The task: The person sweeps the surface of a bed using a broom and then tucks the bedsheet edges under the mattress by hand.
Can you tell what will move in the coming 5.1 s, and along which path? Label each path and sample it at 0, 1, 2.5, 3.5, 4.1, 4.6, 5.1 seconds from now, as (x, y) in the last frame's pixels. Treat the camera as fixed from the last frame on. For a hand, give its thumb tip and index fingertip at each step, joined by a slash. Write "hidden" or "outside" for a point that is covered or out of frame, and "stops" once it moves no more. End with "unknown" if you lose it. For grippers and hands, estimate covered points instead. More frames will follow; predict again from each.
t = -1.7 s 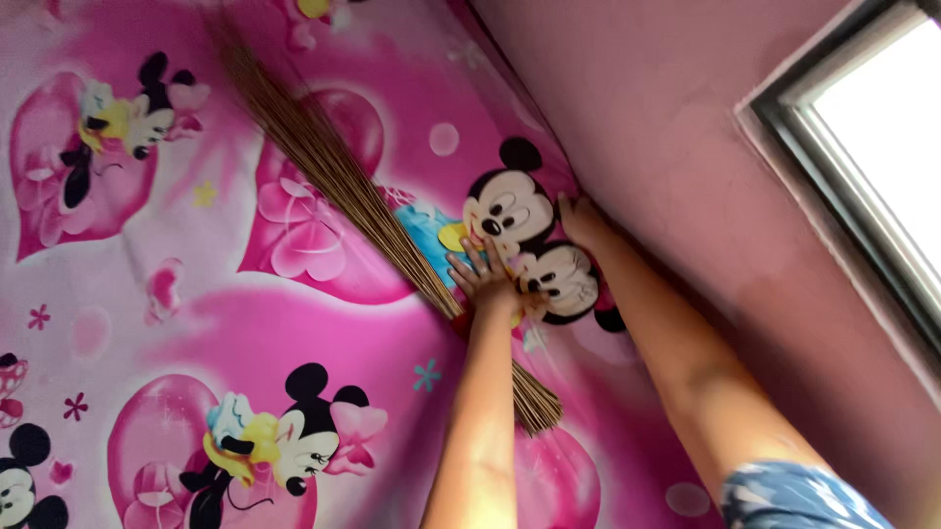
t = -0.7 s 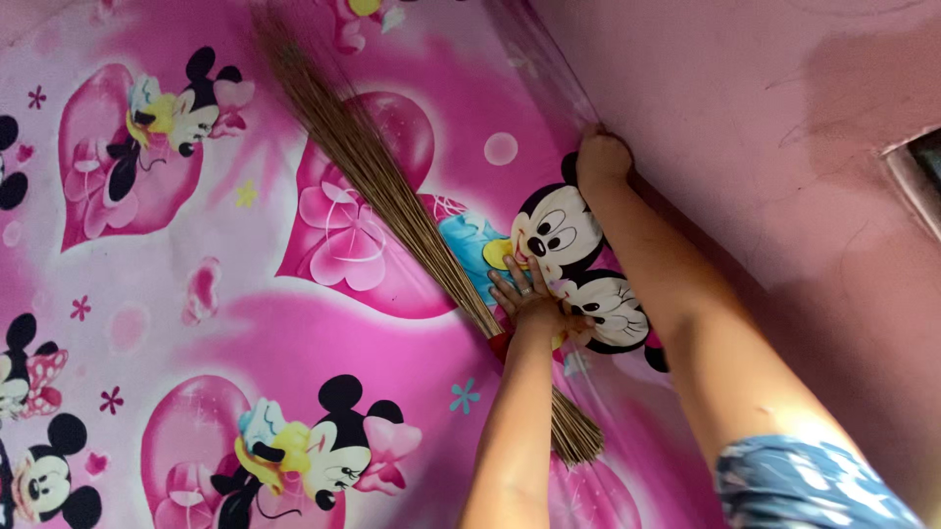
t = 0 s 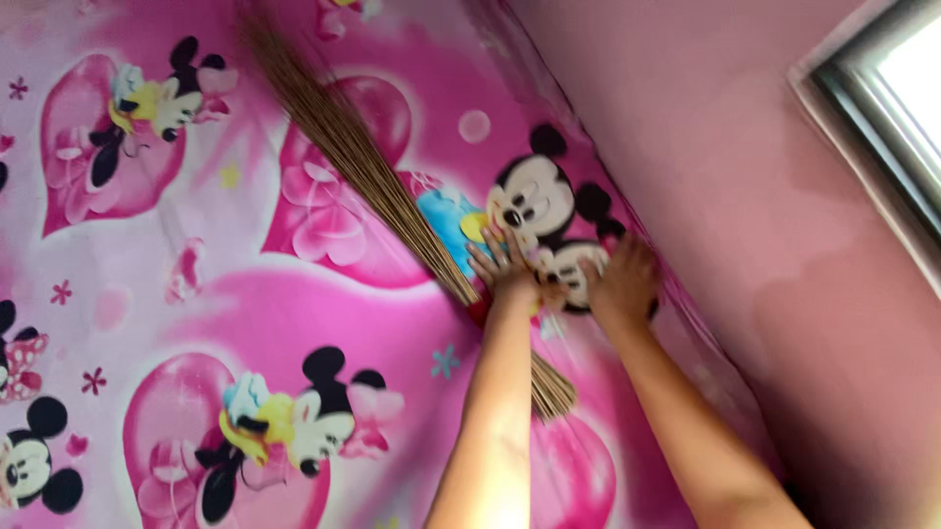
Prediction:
brown stick broom: (407, 225) (443, 242) outside outside outside outside outside
pink Mickey Mouse bedsheet: (309, 279) (312, 318) (238, 410) stops
left hand: (567, 290)/(500, 225) (618, 411)/(562, 394) outside outside outside outside outside
right hand: (578, 257)/(625, 228) (652, 291)/(683, 274) outside outside outside outside outside

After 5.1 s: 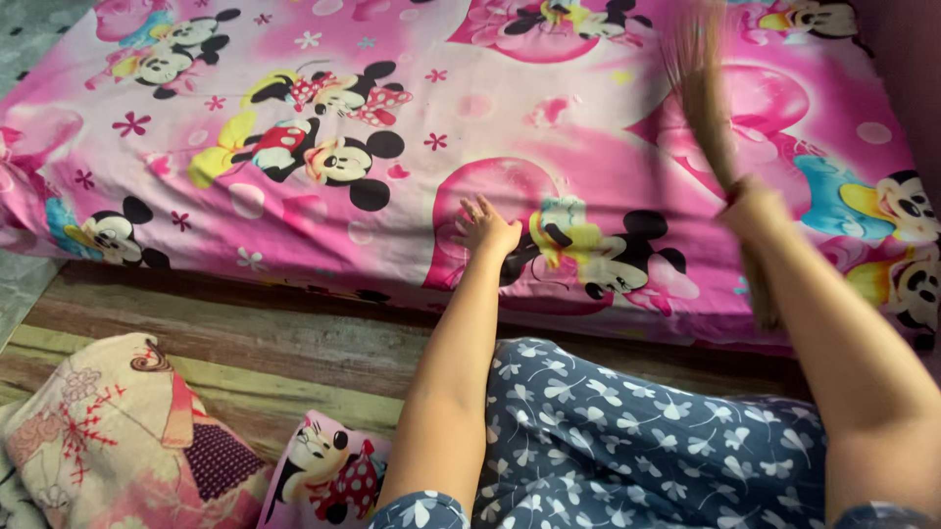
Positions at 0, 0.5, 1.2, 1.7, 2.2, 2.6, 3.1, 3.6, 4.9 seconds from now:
brown stick broom: (719, 154) (672, 145) (508, 186) (488, 200) (554, 155) (637, 125) (669, 109) (684, 89) (587, 28)
left hand: (518, 224)/(475, 195) (513, 225)/(473, 198) (484, 231)/(434, 207) (452, 245)/(413, 216) (448, 234)/(418, 199) (462, 206)/(432, 176) (506, 146)/(485, 123) (510, 153)/(490, 121) (513, 157)/(491, 123)
right hand: (707, 222)/(712, 191) (673, 212)/(672, 190) (599, 216)/(577, 190) (569, 222)/(550, 196) (622, 188)/(604, 162) (643, 174)/(648, 143) (683, 156)/(693, 130) (714, 116)/(727, 99) (579, 82)/(584, 63)

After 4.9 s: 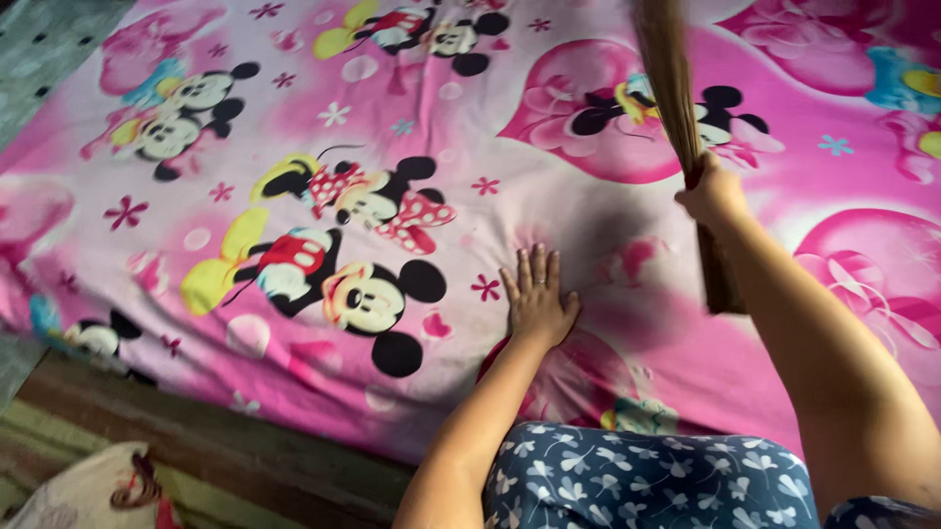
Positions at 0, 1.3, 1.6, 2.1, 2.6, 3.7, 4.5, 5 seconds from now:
brown stick broom: (687, 140) (490, 273) (479, 305) (473, 293) (528, 279) (542, 341) (692, 262) (754, 247)
left hand: (574, 297)/(551, 251) (401, 325)/(349, 325) (388, 335)/(334, 337) (359, 360)/(319, 363) (385, 366)/(346, 360) (450, 370)/(402, 351) (453, 363)/(411, 337) (452, 363)/(410, 337)
right hand: (667, 204)/(676, 179) (567, 300)/(550, 275) (541, 329)/(513, 299) (533, 319)/(516, 289) (588, 336)/(568, 292) (637, 381)/(622, 351) (682, 326)/(672, 281) (721, 306)/(731, 262)

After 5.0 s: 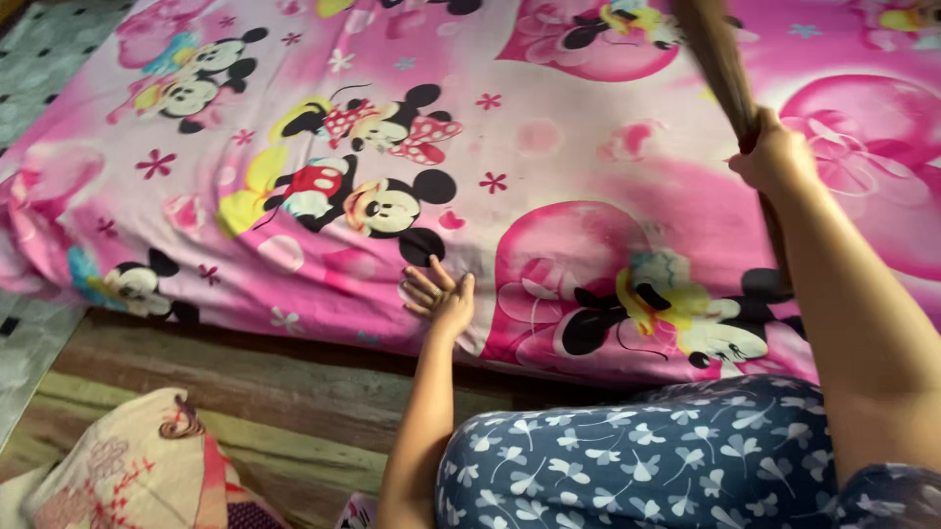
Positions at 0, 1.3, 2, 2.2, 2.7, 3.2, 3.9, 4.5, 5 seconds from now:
brown stick broom: (740, 110) (486, 201) (540, 129) (492, 219) (478, 252) (483, 348) (584, 149) (789, 90) (781, 58)
left hand: (472, 275)/(430, 256) (448, 290)/(409, 263) (432, 280)/(389, 257) (434, 284)/(390, 258) (433, 287)/(393, 267) (327, 332)/(306, 334) (358, 296)/(322, 294) (523, 193)/(503, 165) (552, 168)/(528, 137)
right hand: (716, 174)/(720, 131) (571, 221)/(540, 197) (568, 184)/(557, 152) (551, 251)/(532, 220) (570, 283)/(539, 253) (531, 335)/(502, 322) (613, 209)/(603, 180) (752, 155)/(769, 152) (745, 111)/(774, 85)

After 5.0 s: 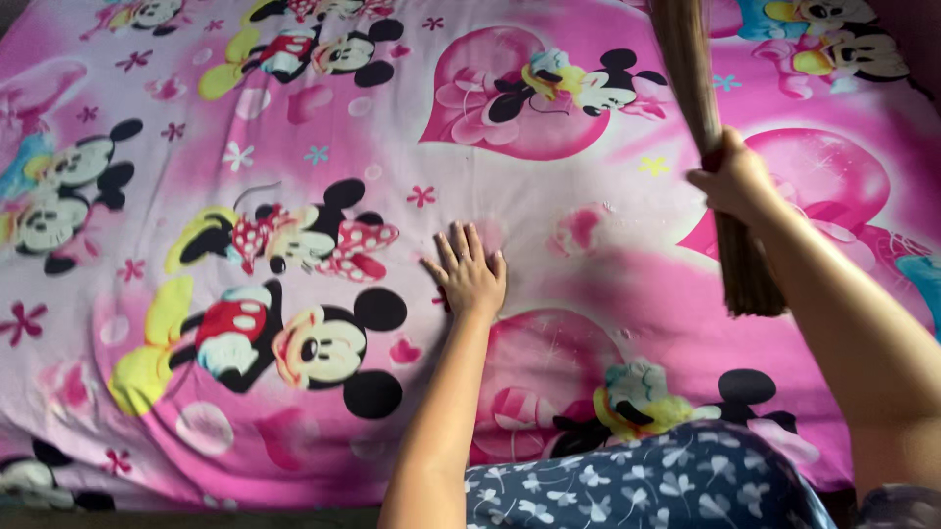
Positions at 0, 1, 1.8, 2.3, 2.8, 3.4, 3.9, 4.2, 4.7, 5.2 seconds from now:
brown stick broom: (706, 129) (615, 110) (745, 76) (660, 100) (595, 124) (494, 250) (461, 258) (495, 190) (568, 216) (597, 279)
left hand: (497, 259)/(467, 229) (495, 255)/(467, 214) (495, 254)/(468, 214) (494, 249)/(467, 214) (428, 276)/(400, 255) (431, 292)/(397, 270) (377, 332)/(340, 323) (382, 338)/(347, 325) (398, 353)/(352, 340) (459, 335)/(421, 312)
right hand: (680, 183)/(702, 153) (665, 145)/(678, 129) (712, 113)/(726, 103) (628, 152)/(646, 143) (581, 184)/(591, 166) (533, 289)/(523, 261) (502, 304)/(495, 283) (523, 252)/(512, 218) (581, 269)/(570, 245) (649, 348)/(640, 303)

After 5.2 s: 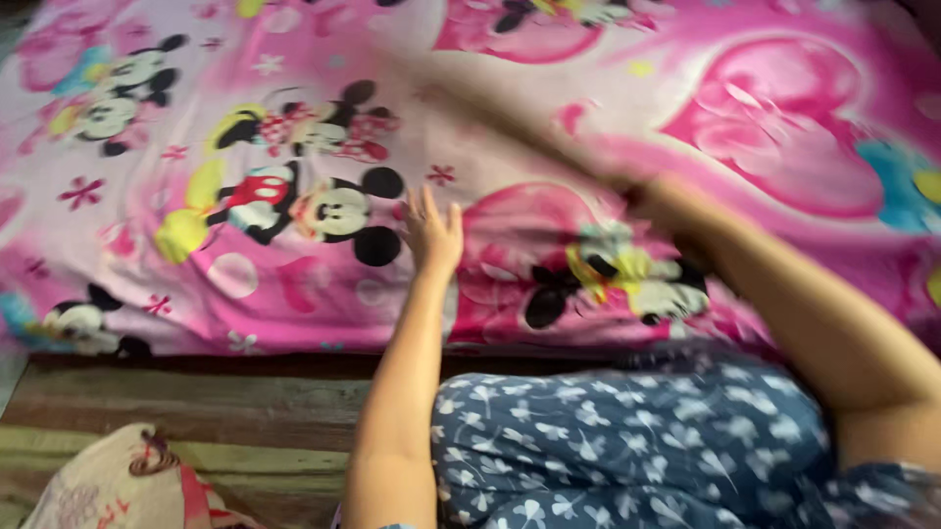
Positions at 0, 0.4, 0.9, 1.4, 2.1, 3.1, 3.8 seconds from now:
brown stick broom: (581, 159) (582, 217) (494, 226) (445, 234) (437, 160) (59, 212) (91, 92)
left hand: (455, 207)/(422, 185) (516, 212)/(493, 179) (422, 218)/(388, 201) (387, 225)/(370, 226) (332, 214)/(312, 211) (57, 215)/(74, 216) outside
right hand: (624, 221)/(618, 182) (654, 278)/(639, 238) (571, 253)/(563, 235) (497, 246)/(485, 216) (466, 219)/(466, 203) (98, 232)/(93, 208) (51, 148)/(89, 130)

